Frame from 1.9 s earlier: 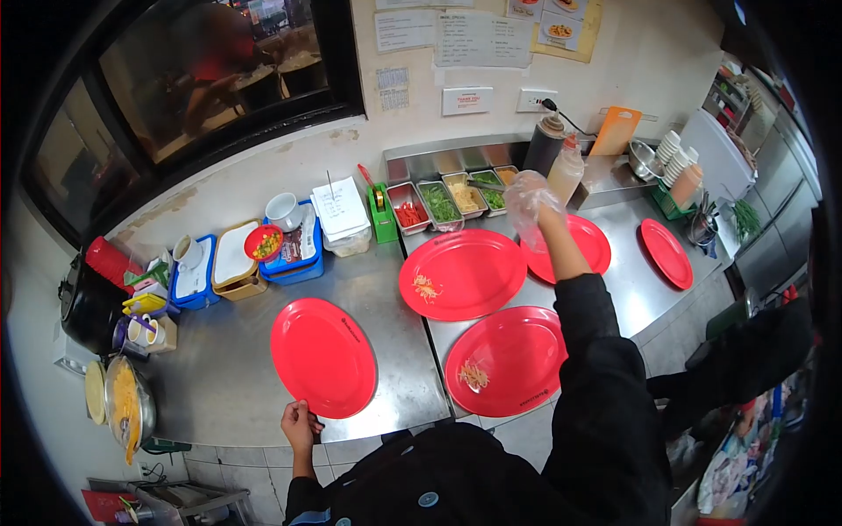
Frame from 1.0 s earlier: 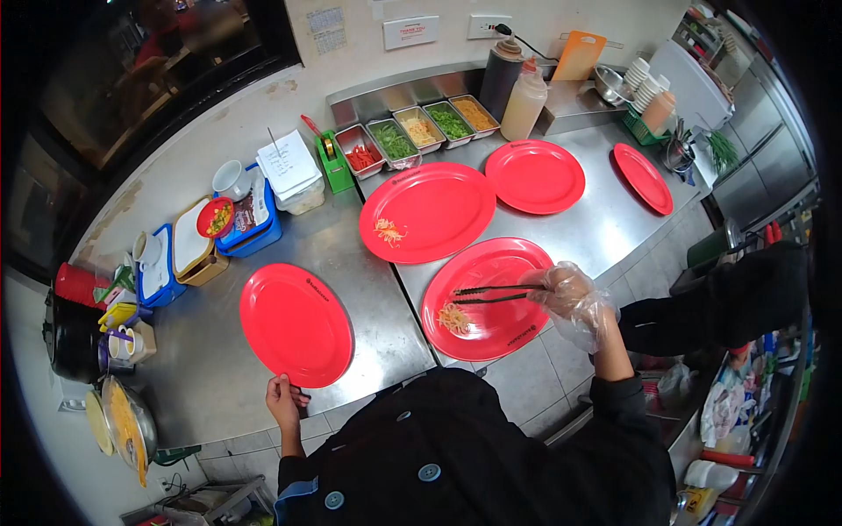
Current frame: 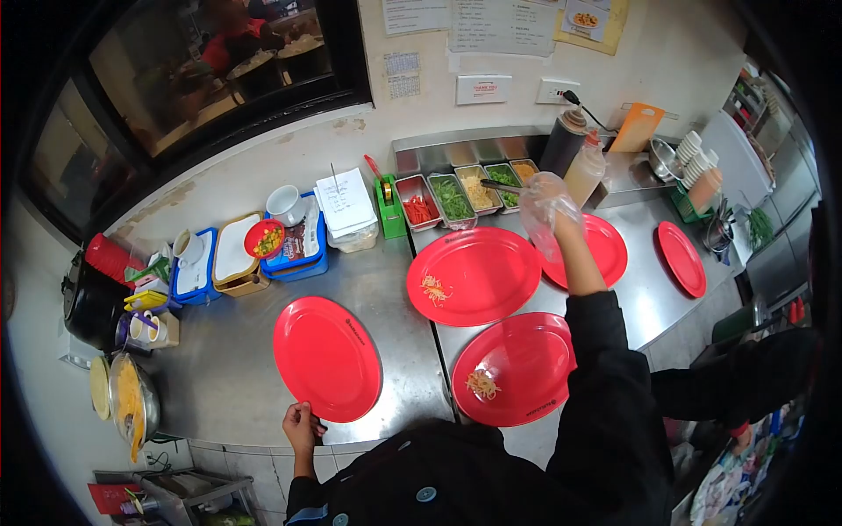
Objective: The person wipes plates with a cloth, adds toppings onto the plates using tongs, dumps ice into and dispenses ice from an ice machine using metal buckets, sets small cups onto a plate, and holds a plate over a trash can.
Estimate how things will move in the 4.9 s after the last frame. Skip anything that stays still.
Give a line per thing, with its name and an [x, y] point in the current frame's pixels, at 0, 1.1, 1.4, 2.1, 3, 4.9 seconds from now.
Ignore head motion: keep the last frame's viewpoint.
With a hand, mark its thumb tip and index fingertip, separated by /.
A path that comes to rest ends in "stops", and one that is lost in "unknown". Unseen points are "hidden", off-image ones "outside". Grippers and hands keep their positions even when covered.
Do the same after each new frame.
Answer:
metal tongs: [504, 188] [497, 210] [495, 208] stops
black-framed sliding window pane: [217, 68] [217, 68] [217, 68] [170, 59] [157, 71] [157, 71]
steel ice bucket: [303, 62] [303, 62] [303, 62] [303, 62] [299, 64] [548, 495]
left hand: [304, 398]/[309, 404] [299, 379]/[303, 389] [258, 366]/[261, 368] [238, 341]/[238, 341] [241, 342]/[242, 344] [287, 57]/[290, 60]
right hand: [522, 192]/[527, 191] [512, 233]/[515, 231] [437, 161]/[443, 139] [310, 64]/[337, 41] [311, 37]/[308, 40] outside/[553, 525]

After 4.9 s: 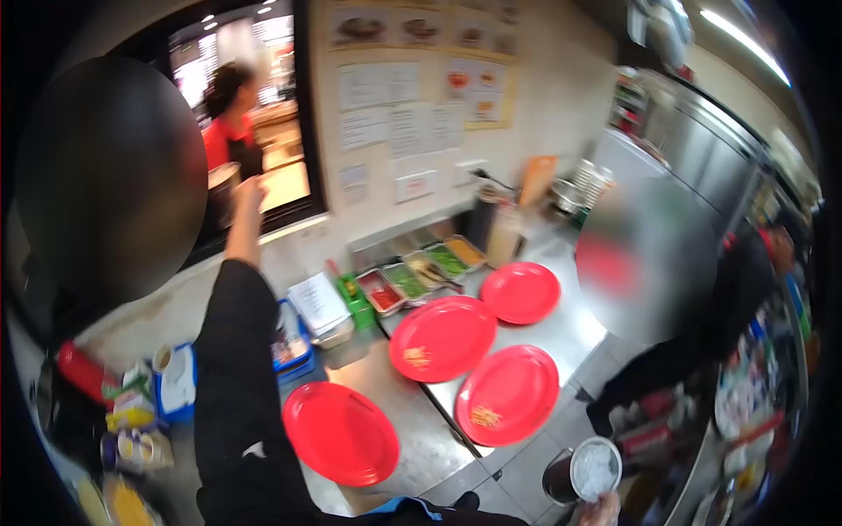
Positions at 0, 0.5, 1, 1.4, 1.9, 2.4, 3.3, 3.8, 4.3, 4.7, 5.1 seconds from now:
steel ice bucket: [584, 472] [587, 435] [598, 446] [607, 455] [652, 435] [677, 362] [690, 192] [660, 141] [652, 138] [680, 160] [667, 220]
steel ice bucket: [222, 191] [219, 185] [235, 182] [272, 180] [544, 268] [598, 268] hidden hidden hidden hidden [660, 203]
white ice machine lid: hidden hidden hidden hidden [648, 154] [648, 154] [648, 151] [645, 119] [647, 119] [657, 136] [644, 153]
brown towel: hidden hidden hidden hidden [651, 149] [651, 149] [651, 149] [646, 141] [641, 132] [636, 125] [645, 149]
left hand: [256, 172]/[258, 175] [219, 175]/[221, 180] [229, 168]/[232, 172] [248, 169]/[247, 174] [521, 259]/[520, 266] [587, 262]/[586, 266] [663, 164]/[662, 154] [659, 115]/[651, 111] [660, 117]/[652, 111] [667, 137]/[660, 132] [665, 173]/[665, 162]
right hand: [600, 496]/[604, 488] [588, 435]/[589, 427] [587, 424]/[587, 417] [607, 445]/[607, 438] [667, 445]/[669, 447] [691, 368]/[692, 368] [700, 191]/[700, 193] [662, 141]/[661, 138] [654, 147]/[654, 147] [688, 165]/[687, 167] [676, 206]/[678, 211]

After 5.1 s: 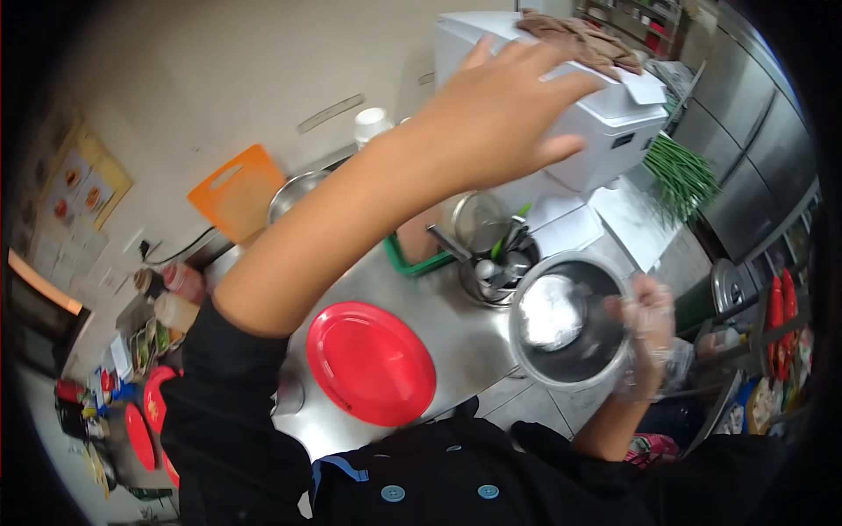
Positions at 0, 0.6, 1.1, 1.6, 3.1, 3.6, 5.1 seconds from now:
steel ice bucket: [570, 320] [439, 306] [434, 295] [434, 295] [434, 295] hidden [166, 497]
steel ice bucket: [288, 391] [262, 387] [262, 393] [728, 208] [726, 100] [632, 281] [110, 493]
white ice machine lid: [589, 59] [589, 59] [589, 59] [589, 59] [625, 14] [610, 46] hidden
brown towel: [579, 41] [579, 41] [579, 41] [579, 41] outside [606, 37] hidden
left hand: [568, 139]/[578, 80] [219, 388]/[227, 396] [229, 399]/[222, 399] [593, 120]/[578, 101] [638, 11]/outside [616, 255]/[584, 209] [135, 507]/[131, 502]
right hand: [621, 292]/[627, 303] [455, 323]/[461, 335] [281, 397]/[288, 392] [732, 220]/[730, 232] [740, 127]/[741, 141] [672, 254]/[688, 262] [115, 494]/[108, 494]

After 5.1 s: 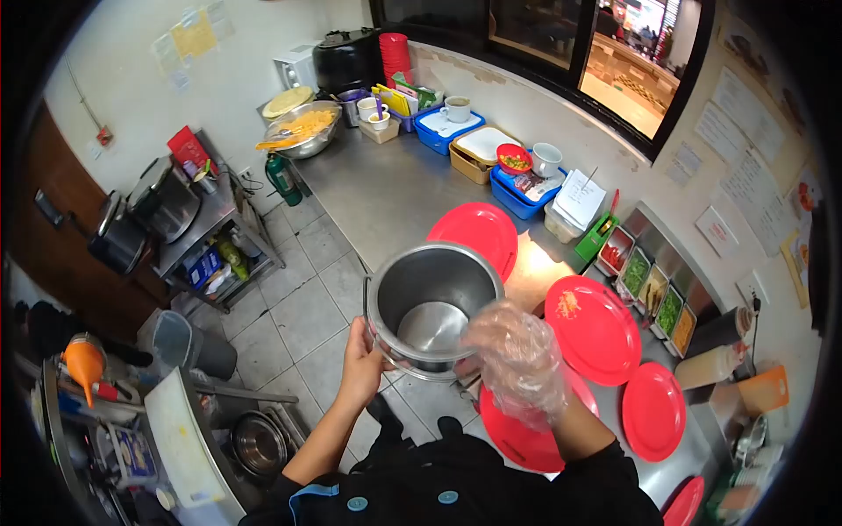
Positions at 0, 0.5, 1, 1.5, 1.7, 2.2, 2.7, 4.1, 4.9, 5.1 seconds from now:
black-framed sliding window pane: [533, 29] [533, 29] [533, 29] [533, 29] [534, 4] hidden hidden hidden hidden hidden
steel ice bucket: [424, 358] [386, 219] [617, 78] [555, 39] [555, 39] hidden hidden hidden hidden hidden
steel ice bucket: [434, 308] [399, 203] [616, 50] [558, 27] [558, 27] hidden hidden hidden hidden hidden
steel mixing bowl: hidden hidden hidden hidden hidden hidden [263, 445] [263, 445] [249, 456] [261, 460]
left hand: [390, 335]/[381, 308] [364, 218]/[364, 209] [416, 157]/[423, 142] [354, 193]/[351, 184] [360, 202]/[359, 191] [265, 280]/[262, 272] [314, 470]/[316, 472] [336, 376]/[339, 380] [341, 407]/[345, 414] [284, 447]/[290, 451]
right hand: [473, 356]/[465, 339] [426, 212]/[458, 204] [654, 81]/[662, 81] [613, 50]/[617, 62] [574, 39]/[577, 30] [540, 58]/[534, 46] [288, 214]/[284, 210] [281, 430]/[275, 430] [244, 450]/[242, 453] [253, 439]/[250, 443]

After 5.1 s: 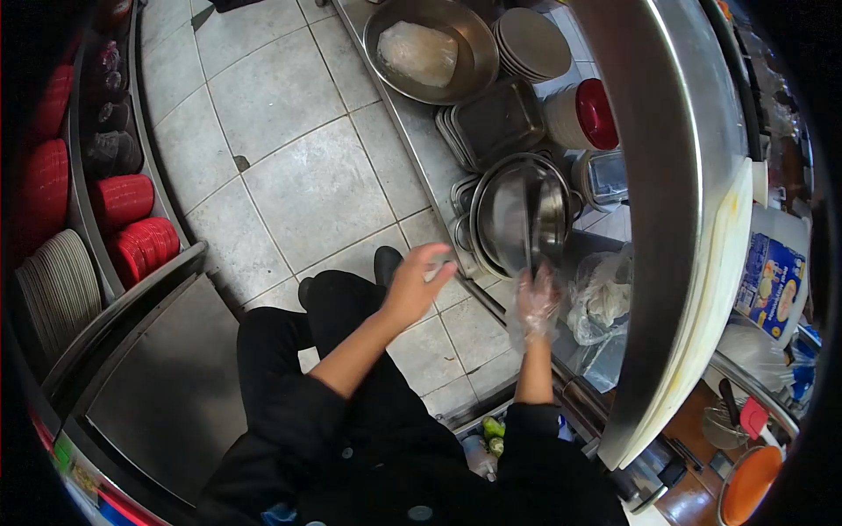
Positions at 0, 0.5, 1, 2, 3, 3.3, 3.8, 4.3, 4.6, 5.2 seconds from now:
steel mixing bowl: [524, 220] [513, 256] [539, 209] [541, 198] [523, 210] [518, 213] [583, 259] [560, 259] [535, 262] outside
steel mixing bowl: hidden [468, 233] [440, 231] [402, 214] [408, 257] [431, 241] [463, 220] hidden hidden hidden
wide-rimmed steel bowl: [513, 215] [513, 215] [513, 215] hidden [467, 214] [411, 192] [520, 217] [537, 208] [537, 208] hidden
left hand: [448, 263]/[440, 245] [442, 243]/[442, 238] [406, 245]/[407, 241] [348, 234]/[355, 235] [388, 235]/[390, 237] [322, 222]/[328, 199] [452, 214]/[455, 205] [248, 327]/[250, 326] [227, 414]/[232, 414] [55, 216]/[64, 207]
right hand: [524, 269]/[536, 257] [511, 290]/[515, 282] [535, 248]/[540, 234] [543, 235]/[541, 230] [492, 286]/[499, 258] [507, 246]/[510, 249] [581, 288]/[581, 285] [570, 278]/[574, 280] [556, 291]/[563, 293] outside

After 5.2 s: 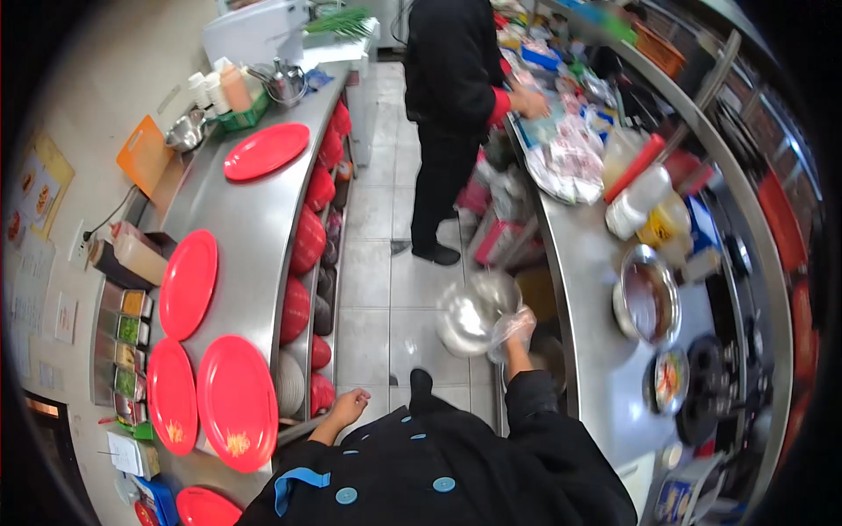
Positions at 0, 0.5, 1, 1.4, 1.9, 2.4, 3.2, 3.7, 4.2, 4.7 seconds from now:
steel mixing bowl: [478, 313] [354, 85] [335, 40] [306, 50] stops
blue cloth: [317, 79] [317, 79] [317, 79] [319, 82] [316, 82] [315, 81] [331, 100] [312, 82] [320, 78] [320, 78]
left hand: [365, 397]/[367, 394] [324, 189]/[326, 188] [331, 90]/[327, 79] [324, 93]/[320, 87] [322, 93]/[317, 88] [322, 91]/[317, 87] [317, 77]/[315, 75] [307, 90]/[305, 92] [283, 124]/[281, 126] [270, 173]/[265, 181]
right hand: [509, 313]/[509, 315] [398, 86]/[400, 85] [358, 41]/[362, 41] [329, 40]/[329, 41] [306, 9]/[305, 10] [320, 16]/[327, 15] [338, 91]/[337, 88] [321, 83]/[317, 78] [321, 81]/[323, 72] [303, 122]/[306, 124]

